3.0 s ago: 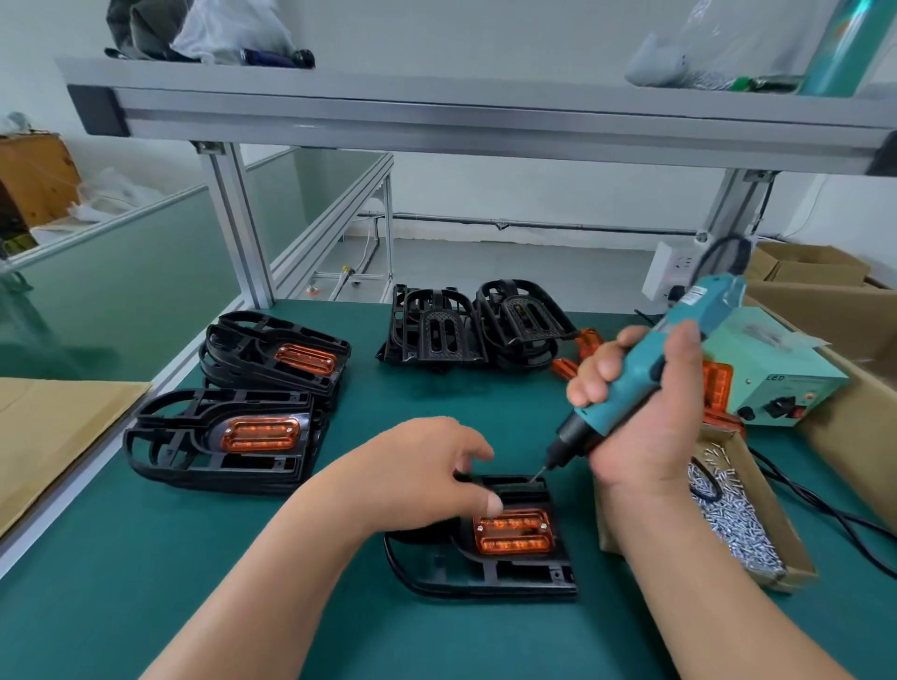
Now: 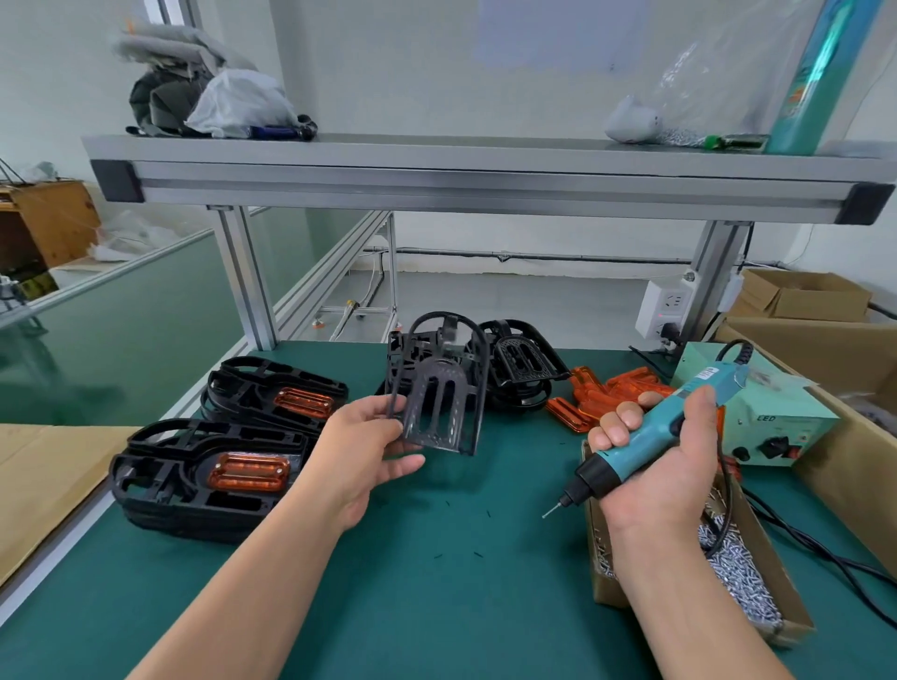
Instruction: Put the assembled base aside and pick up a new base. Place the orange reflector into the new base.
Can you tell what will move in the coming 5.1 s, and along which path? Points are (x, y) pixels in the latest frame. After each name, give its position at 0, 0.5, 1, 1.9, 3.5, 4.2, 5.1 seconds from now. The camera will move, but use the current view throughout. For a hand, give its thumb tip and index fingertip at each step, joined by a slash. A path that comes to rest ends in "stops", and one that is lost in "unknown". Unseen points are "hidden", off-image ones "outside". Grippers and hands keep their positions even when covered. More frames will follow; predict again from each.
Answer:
teal electric screwdriver: (655, 435) (662, 433) (668, 433) (772, 438) (772, 445) (763, 437) (746, 438)
black plastic base: (440, 386) (472, 545) (461, 565) (495, 553) (491, 589) (491, 589) (481, 589)
orange reflector: hidden hidden hidden hidden hidden (518, 520) (517, 553)
left hand: (397, 430)/(411, 405) (408, 483)/(440, 474) (441, 493)/(454, 454) (508, 598)/(508, 489) (590, 410)/(604, 397) (529, 550)/(536, 498) (528, 577)/(526, 530)
right hand: (698, 374)/(653, 392) (704, 378)/(658, 399) (708, 384)/(655, 404) (831, 396)/(763, 407) (834, 403)/(763, 406) (824, 398)/(753, 407) (802, 395)/(733, 407)

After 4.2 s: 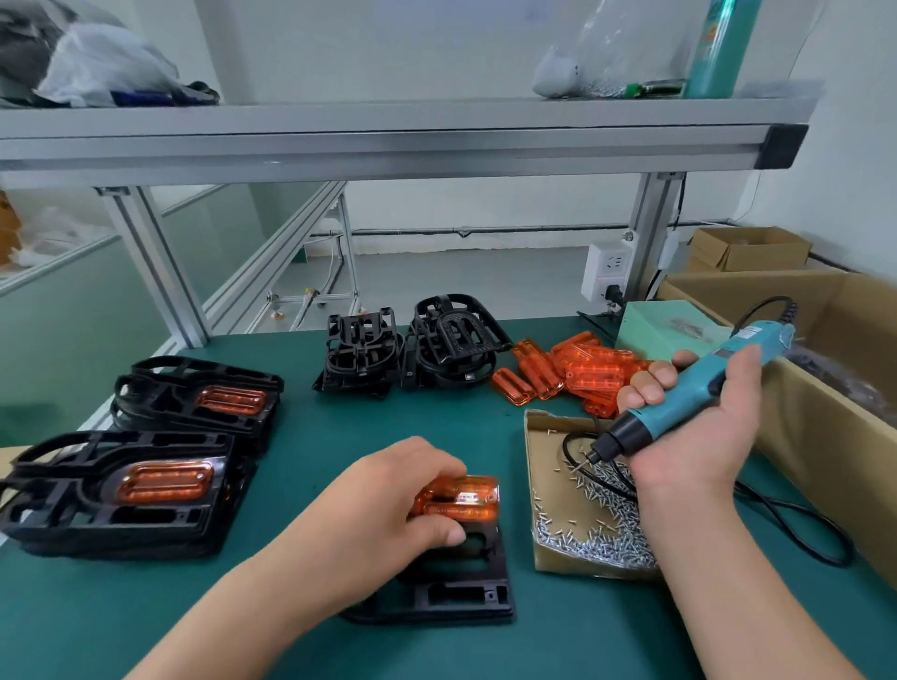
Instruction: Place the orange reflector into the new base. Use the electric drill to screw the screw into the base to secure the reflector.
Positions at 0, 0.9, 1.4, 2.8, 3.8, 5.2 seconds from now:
teal electric screwdriver: (690, 391) (673, 394) (673, 393) (686, 392) (720, 403) (642, 403)
black plastic base: (435, 568) (431, 571) (429, 568) (421, 564) (401, 561) (401, 561)
orange reflector: (457, 499) (454, 533) (455, 544) (445, 543) stops
left hand: (463, 530)/(469, 476) (460, 558)/(461, 510) (459, 555)/(449, 558) (440, 537)/(444, 513) (581, 519)/(595, 518) (449, 467)/(457, 470)
right hand: (743, 346)/(679, 362) (722, 345)/(659, 364) (723, 345)/(660, 363) (740, 345)/(675, 361) (778, 360)/(720, 367) (688, 350)/(627, 373)

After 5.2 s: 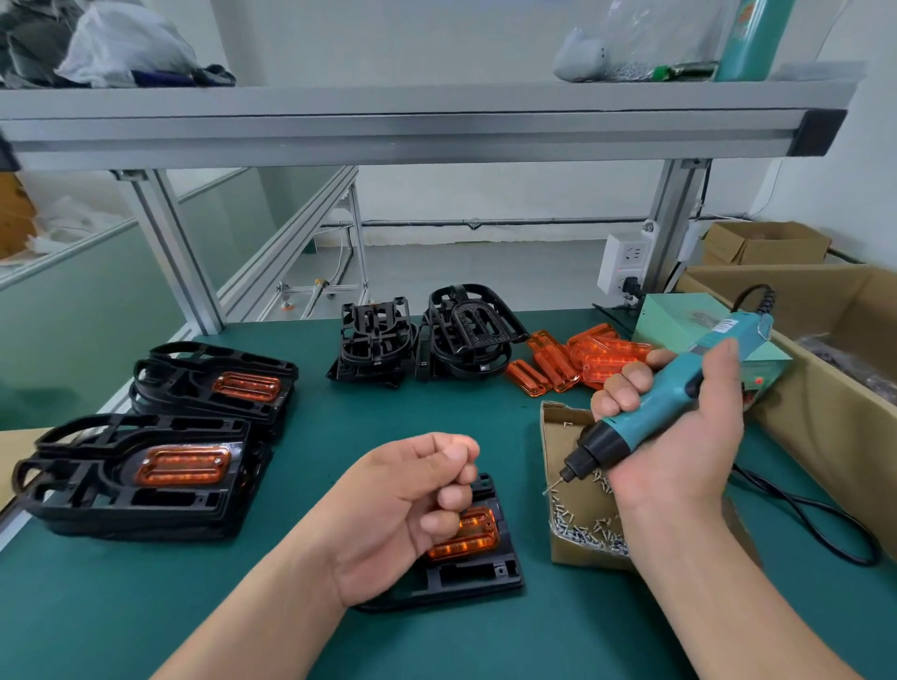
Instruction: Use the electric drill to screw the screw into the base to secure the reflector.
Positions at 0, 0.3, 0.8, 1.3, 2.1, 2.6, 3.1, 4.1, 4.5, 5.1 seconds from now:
teal electric screwdriver: (667, 395) (663, 398) (666, 397) (662, 400) (659, 397) (641, 402) (625, 406) (569, 385) (551, 382) (517, 382)
small silver screw: hidden (509, 508) (524, 513) (524, 512) (521, 507) (519, 507) (503, 516) (487, 523) stops
left hand: (469, 456)/(476, 459) (507, 512)/(515, 502) (532, 525)/(530, 508) (533, 524)/(530, 507) (531, 519)/(518, 505) (517, 518)/(510, 499) (433, 467)/(431, 467) (470, 531)/(449, 515) (469, 534)/(450, 519) (471, 530)/(456, 513)

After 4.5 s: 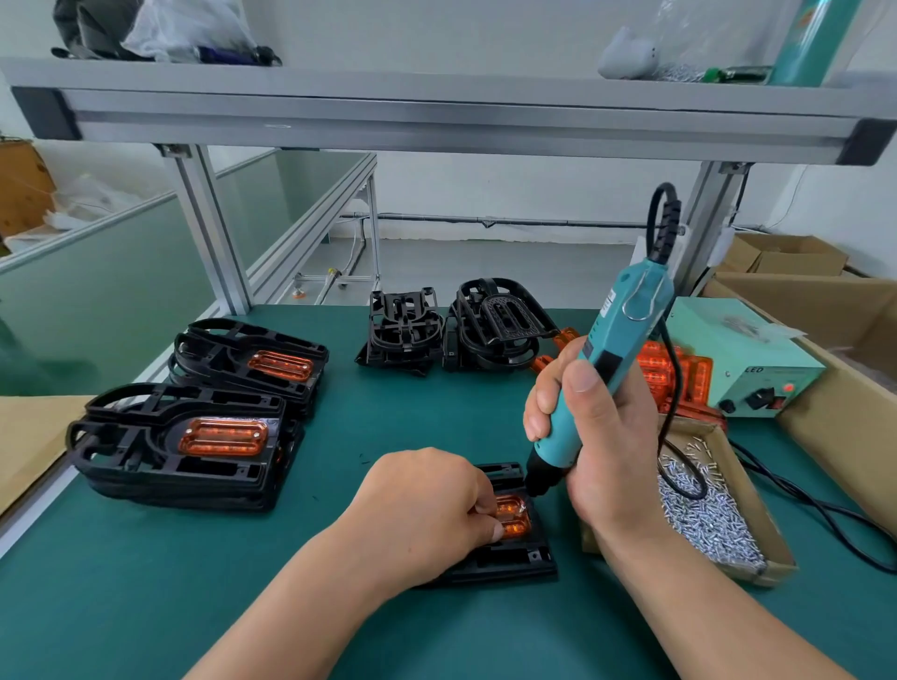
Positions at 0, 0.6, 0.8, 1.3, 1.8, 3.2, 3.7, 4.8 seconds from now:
teal electric screwdriver: (603, 372) (568, 370) (557, 368) (549, 369) (620, 369) (639, 385) (642, 384) (649, 383)
left hand: (502, 519)/(482, 504) (505, 515)/(488, 498) (505, 515)/(486, 497) (505, 516)/(490, 500) (500, 499)/(490, 494) (493, 469)/(499, 478) (499, 472)/(512, 479) (517, 487)/(523, 480)
right hand: (566, 352)/(562, 378) (532, 358)/(530, 376) (522, 362)/(524, 380) (519, 363)/(515, 382) (603, 345)/(575, 359) (664, 337)/(622, 356) (670, 336)/(627, 355) (684, 336)/(636, 356)

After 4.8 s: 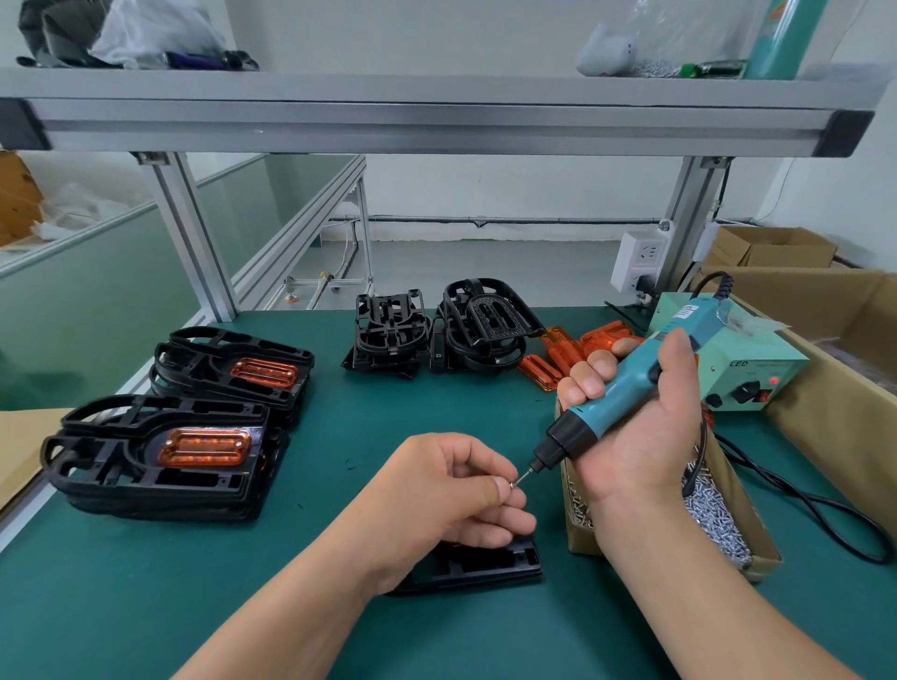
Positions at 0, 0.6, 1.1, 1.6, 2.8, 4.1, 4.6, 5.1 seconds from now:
teal electric screwdriver: (631, 381) (629, 381) (617, 387) (565, 391) (505, 380) (433, 384) (430, 391) (543, 351)
small silver screw: (513, 485) (514, 485) (512, 483) (459, 518) (459, 528) hidden hidden (460, 534)
left hand: (501, 489)/(507, 482) (506, 493)/(507, 478) (500, 493)/(505, 464) (433, 485)/(434, 474) (445, 494)/(435, 512) (438, 489)/(420, 494) (434, 487)/(425, 491) (447, 494)/(449, 498)
right hand: (664, 332)/(617, 354) (658, 330)/(614, 355) (649, 339)/(605, 364) (571, 349)/(544, 374) (471, 375)/(466, 392) (403, 396)/(410, 405) (405, 405)/(401, 404) (520, 341)/(490, 347)

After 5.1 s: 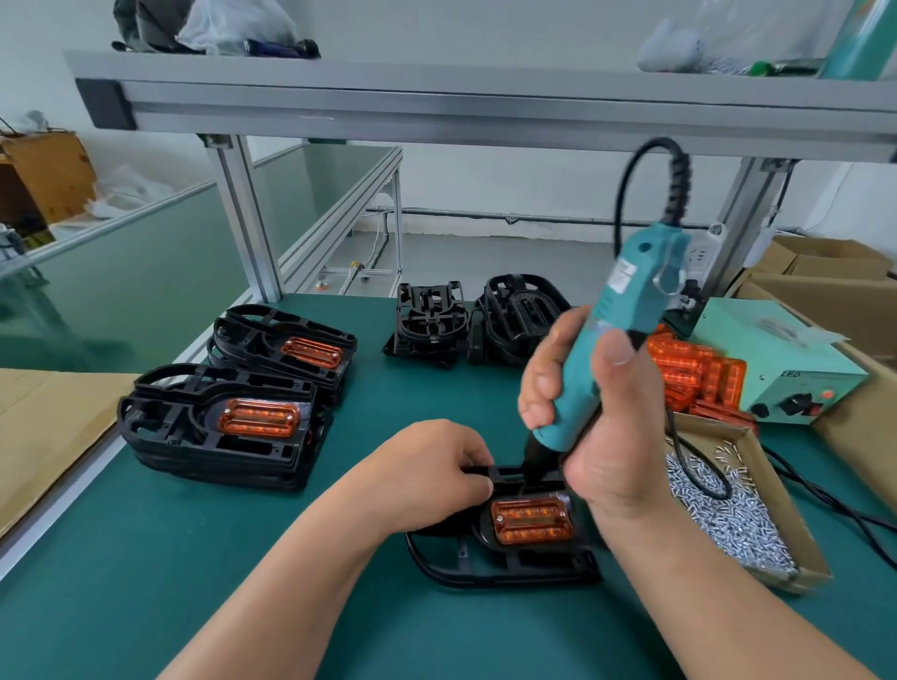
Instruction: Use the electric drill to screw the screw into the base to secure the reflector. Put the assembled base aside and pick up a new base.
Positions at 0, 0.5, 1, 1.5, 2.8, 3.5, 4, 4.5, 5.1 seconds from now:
teal electric screwdriver: (607, 344) (686, 364) (674, 371) (665, 372) (665, 372) (658, 369) (662, 376) (650, 363) (654, 374)
black plastic base: (502, 529) (486, 517) (379, 444) (217, 396) (251, 373) (316, 297) (326, 291) (329, 324) (326, 317)
orange reflector: (531, 519) (518, 512) (417, 443) (247, 395) (286, 373) (337, 300) (343, 292) (346, 326) (347, 322)
small silver screw: (565, 517) (552, 512) (453, 443) hidden hidden hidden hidden hidden hidden
small silver screw: (499, 520) (486, 511) (385, 442) hidden hidden hidden hidden hidden hidden
left hand: (487, 481)/(489, 484) (486, 474)/(486, 471) (400, 391)/(408, 373) (220, 341)/(250, 330) (237, 332)/(262, 320) (291, 267)/(310, 268) (299, 263)/(316, 269) (308, 302)/(324, 306) (487, 329)/(426, 314)
right hand: (588, 331)/(548, 338) (712, 321)/(659, 341) (705, 325)/(651, 347) (695, 322)/(641, 348) (698, 321)/(641, 348) (689, 324)/(635, 349) (681, 327)/(622, 348) (680, 318)/(623, 348) (686, 330)/(630, 348)

